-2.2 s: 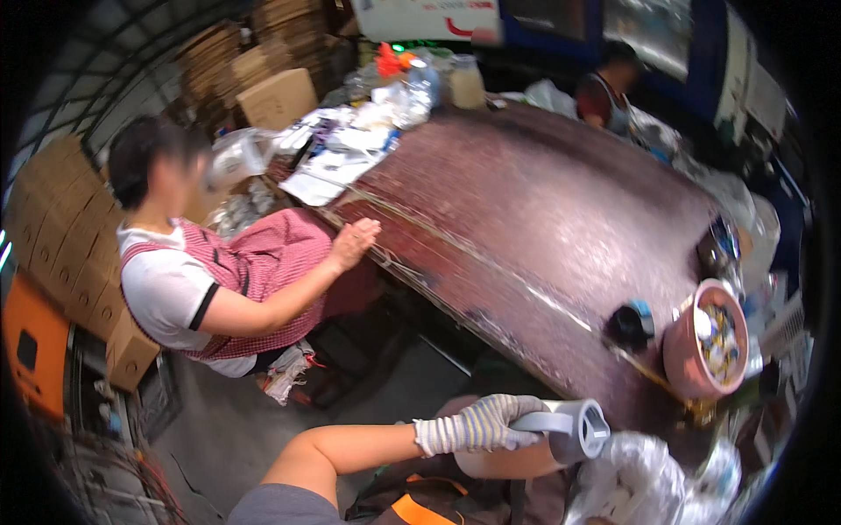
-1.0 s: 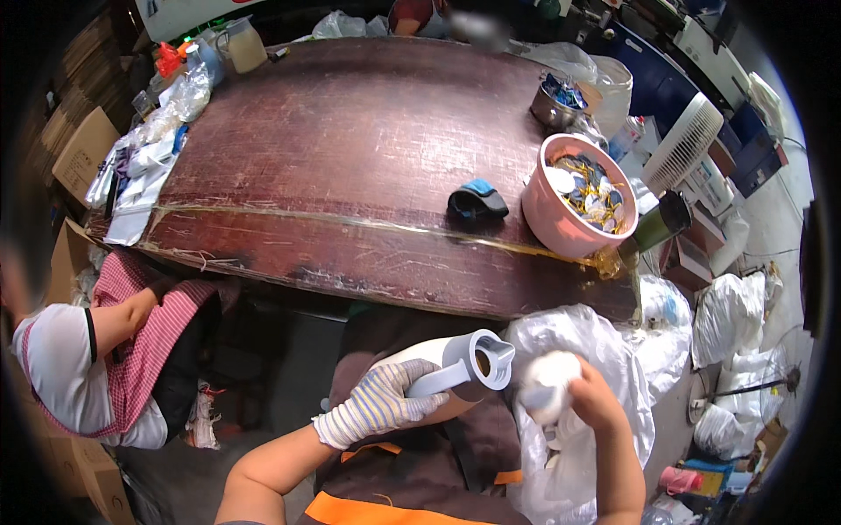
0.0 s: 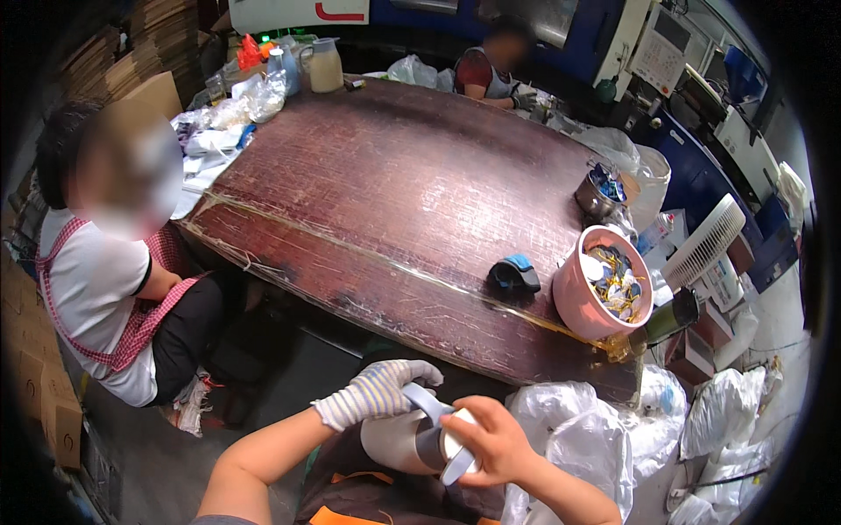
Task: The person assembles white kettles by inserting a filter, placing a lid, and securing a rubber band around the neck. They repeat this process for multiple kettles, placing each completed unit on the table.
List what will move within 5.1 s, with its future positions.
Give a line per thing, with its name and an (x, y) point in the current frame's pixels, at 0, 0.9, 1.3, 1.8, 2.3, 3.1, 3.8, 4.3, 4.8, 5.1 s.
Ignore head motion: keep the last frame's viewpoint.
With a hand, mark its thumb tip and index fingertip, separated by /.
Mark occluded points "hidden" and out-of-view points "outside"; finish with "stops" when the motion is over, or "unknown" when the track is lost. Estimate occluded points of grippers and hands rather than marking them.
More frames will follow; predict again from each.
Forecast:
white kettle with grey handle: (407, 438) (408, 441) (418, 443) (414, 457) (462, 429) (448, 405) (439, 408) (438, 410) (427, 423) (407, 404)
white kettle lid: (459, 438) (466, 445) (489, 432) (475, 465) (504, 374) (476, 342) (463, 345) (462, 346) (465, 366) (433, 338)
round blue tag with gold band: hidden hidden hidden hidden hidden (631, 245) (415, 378) (461, 398) (515, 398) (409, 321)
left hand: (428, 403)/(436, 382) (405, 408)/(429, 381) (441, 423)/(444, 400) (428, 437)/(433, 428) (473, 438)/(474, 443) (445, 385)/(462, 406) (414, 377)/(413, 371) (449, 403)/(451, 371) (417, 401)/(422, 387) (392, 371)/(393, 365)
right hand: (450, 470)/(445, 420) (453, 449)/(454, 401) (471, 433)/(484, 391) (452, 473)/(458, 422) (550, 318)/(553, 298) (633, 252)/(628, 248) (496, 420)/(480, 418) (453, 416)/(462, 397) (510, 403)/(519, 404) (500, 417)/(501, 414)

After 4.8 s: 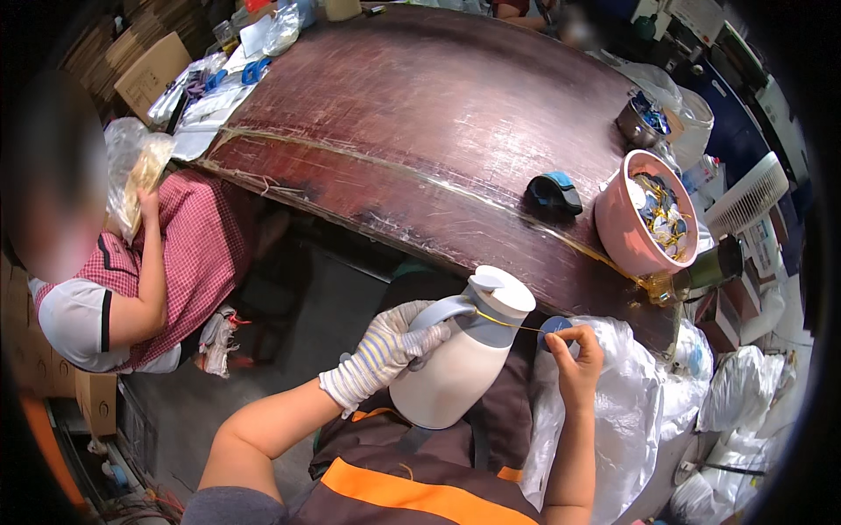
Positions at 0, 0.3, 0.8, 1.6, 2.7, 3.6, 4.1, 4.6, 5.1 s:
white kettle with grey handle: (457, 354) (436, 331) (312, 133) (297, 57) stops
white kettle lid: (503, 287) (467, 252) (281, 79) (277, 17) stops
round blue tag with gold band: (556, 333) (441, 234) (296, 128) (273, 46) stops
white kettle with grey handle: hidden hidden hidden hidden hidden (617, 5) (617, 5) (617, 5) (485, 108)
left hand: (448, 328)/(454, 313) (420, 292)/(423, 285) (289, 141)/(269, 128) (370, 180)/(363, 165) (370, 180)/(369, 168) (368, 181)/(368, 170) (365, 181)/(367, 172) (365, 180)/(366, 171) (488, 98)/(479, 60)
right hand: (549, 339)/(558, 341) (536, 354)/(537, 351) (522, 355)/(521, 349) (571, 264)/(580, 257) (566, 265)/(572, 259) stops

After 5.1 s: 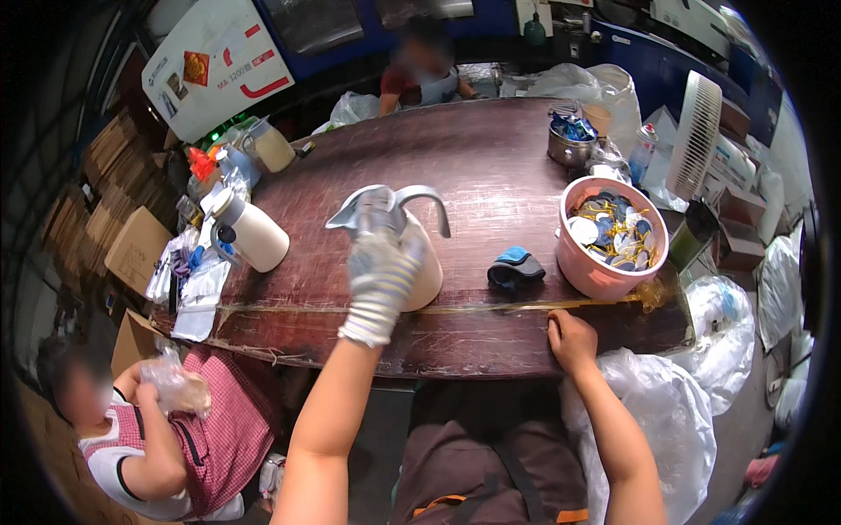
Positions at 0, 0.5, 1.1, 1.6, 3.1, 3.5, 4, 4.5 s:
white kettle with grey handle: (401, 252) (409, 363) (528, 456) (535, 449) (461, 473) (499, 445) (499, 461) (508, 434)
white kettle lid: hidden hidden hidden hidden (492, 480) (543, 399) (528, 429) (499, 375)
left hand: (406, 233)/(384, 200) (357, 374)/(346, 340) (459, 436)/(457, 421) (485, 464)/(490, 448) (503, 419)/(508, 405) (510, 462)/(509, 433) (492, 463)/(496, 454) (503, 445)/(511, 443)
right hand: (550, 322)/(552, 317) (549, 325)/(551, 318) (566, 437)/(553, 440) (606, 440)/(613, 436) (498, 513)/(471, 490) (532, 407)/(531, 383) (514, 450)/(508, 405) (582, 238)/(588, 225)

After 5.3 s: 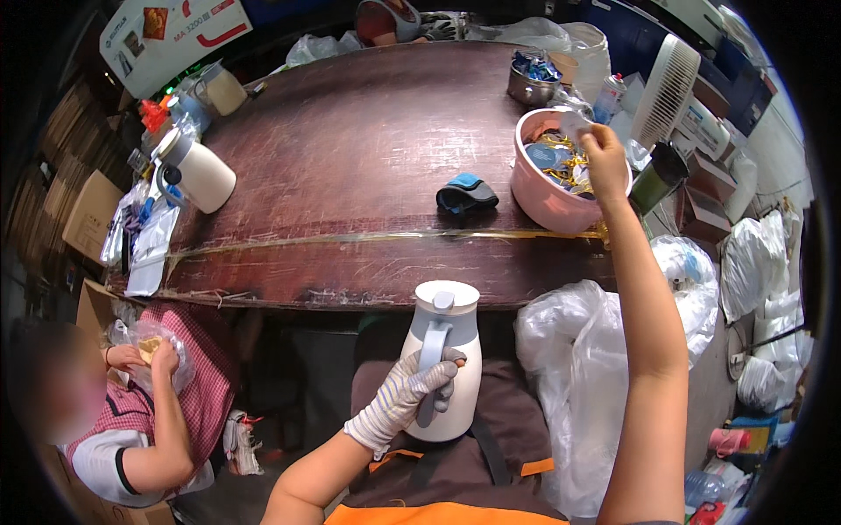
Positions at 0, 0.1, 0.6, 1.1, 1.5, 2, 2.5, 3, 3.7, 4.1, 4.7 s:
white kettle with grey handle: (442, 365) (439, 365) (448, 369) (445, 367) (422, 374) (428, 366) (437, 363) (440, 379) (422, 398) stops
white kettle lid: (447, 294) (441, 297) (437, 300) (433, 306) (389, 320) (402, 309) (417, 304) (424, 323) (410, 352) (410, 355) (407, 359)
round blue tag with gold band: (574, 127) (597, 120) (481, 350) (413, 343) (414, 355) (435, 355) (457, 350) (476, 338) (466, 390) (458, 404) (468, 396)
left hand: (450, 363)/(462, 363) (432, 353)/(456, 363) (442, 355)/(448, 335) (409, 328)/(412, 325) (428, 360)/(426, 342) (460, 371)/(452, 324) (473, 365)/(473, 339) (429, 343)/(428, 341) (421, 368)/(409, 344) (418, 367)/(408, 343) (421, 373)/(407, 352)
right hand: (583, 131)/(584, 125) (599, 129)/(600, 126) (497, 333)/(498, 331) (513, 337)/(504, 336) (473, 337)/(468, 303) (453, 361)/(457, 322) (462, 342)/(468, 329) (503, 311)/(501, 335) (487, 362)/(493, 375) (475, 379)/(493, 395) (481, 376)/(492, 388)

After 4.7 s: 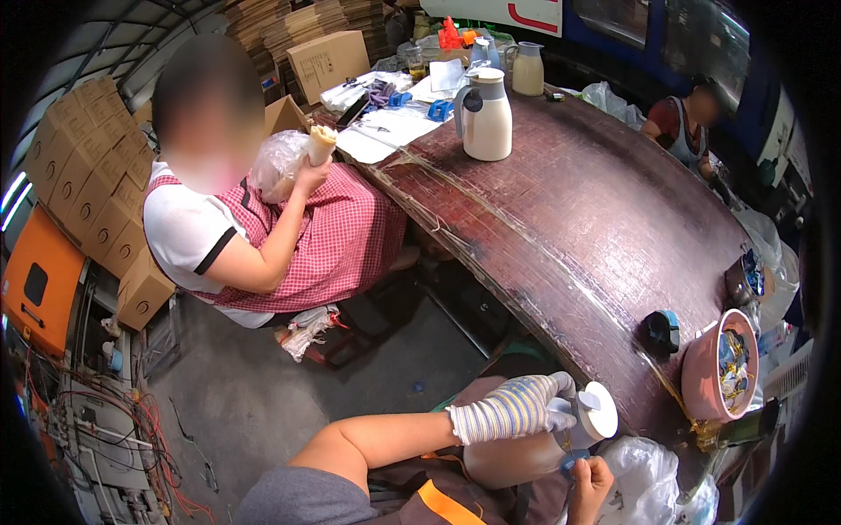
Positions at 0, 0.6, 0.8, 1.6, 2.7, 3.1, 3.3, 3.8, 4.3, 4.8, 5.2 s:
white kettle with grey handle: (534, 441) (539, 439) (546, 406) (487, 179) (488, 127) stops
white kettle lid: (599, 408) (601, 406) (601, 352) (484, 120) (487, 79) stops
round blue tag with gold band: (574, 463) (572, 459) (541, 383) (490, 150) (482, 102) stops
large white plastic bag of lids: (637, 483) (637, 483) (637, 483) (637, 483) (637, 483) (637, 483) (637, 483) outside outside outside outside
left hand: (568, 423)/(567, 400) (561, 425)/(562, 412) (553, 377)/(554, 362) (470, 157)/(461, 153) (493, 203)/(487, 191) (531, 262)/(535, 246) (582, 370)/(591, 365) (591, 469)/(593, 461) (580, 476)/(574, 469) (580, 493)/(573, 489) (582, 495)/(579, 488)
right hand: (578, 457)/(573, 472) (579, 457)/(571, 459) (579, 455)/(574, 448) (557, 451)/(550, 454) (560, 449)/(548, 456) (562, 442)/(548, 450) (558, 450)/(548, 452) (551, 491)/(565, 489) (532, 516)/(534, 511) outside (651, 508)/(653, 512)

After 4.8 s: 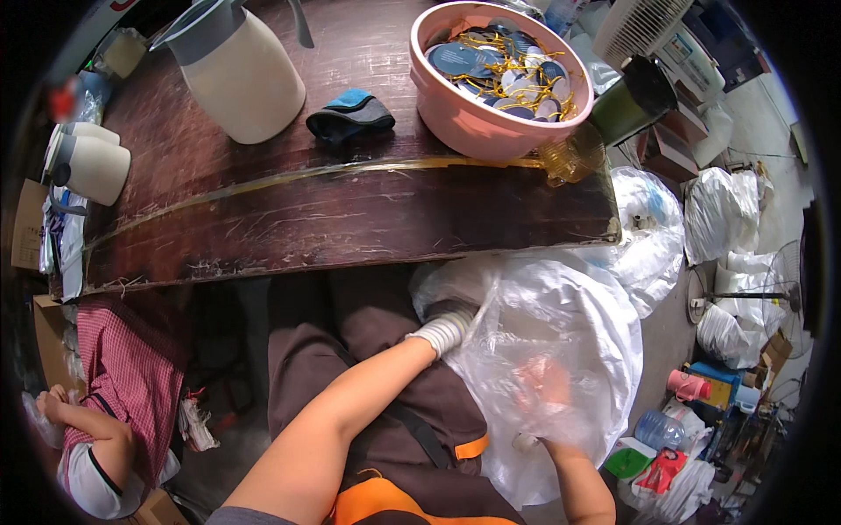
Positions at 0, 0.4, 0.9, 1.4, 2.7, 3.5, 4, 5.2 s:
white kettle with grey handle: (239, 72) (239, 72) (239, 72) (239, 72) (218, 83) (343, 380) (330, 396) (328, 388)
white kettle lid: hidden hidden hidden hidden (491, 297) (400, 382) (337, 449) (332, 433)
large white plastic bag of lids: (541, 367) (533, 367) (535, 360) (536, 343) (545, 356) stops
left hand: (481, 317)/(473, 315) (478, 327)/(471, 320) (459, 266)/(447, 257) (484, 266)/(469, 261) (193, 70)/(205, 62) (331, 412)/(332, 376) (351, 337)/(352, 316) (333, 320)/(336, 304)
right hand: (521, 391)/(522, 368) (585, 255)/(593, 252) (621, 290)/(624, 284) (614, 295)/(610, 296) (504, 317)/(515, 294) (396, 411)/(390, 332) (360, 474)/(305, 457) (353, 498)/(298, 449)

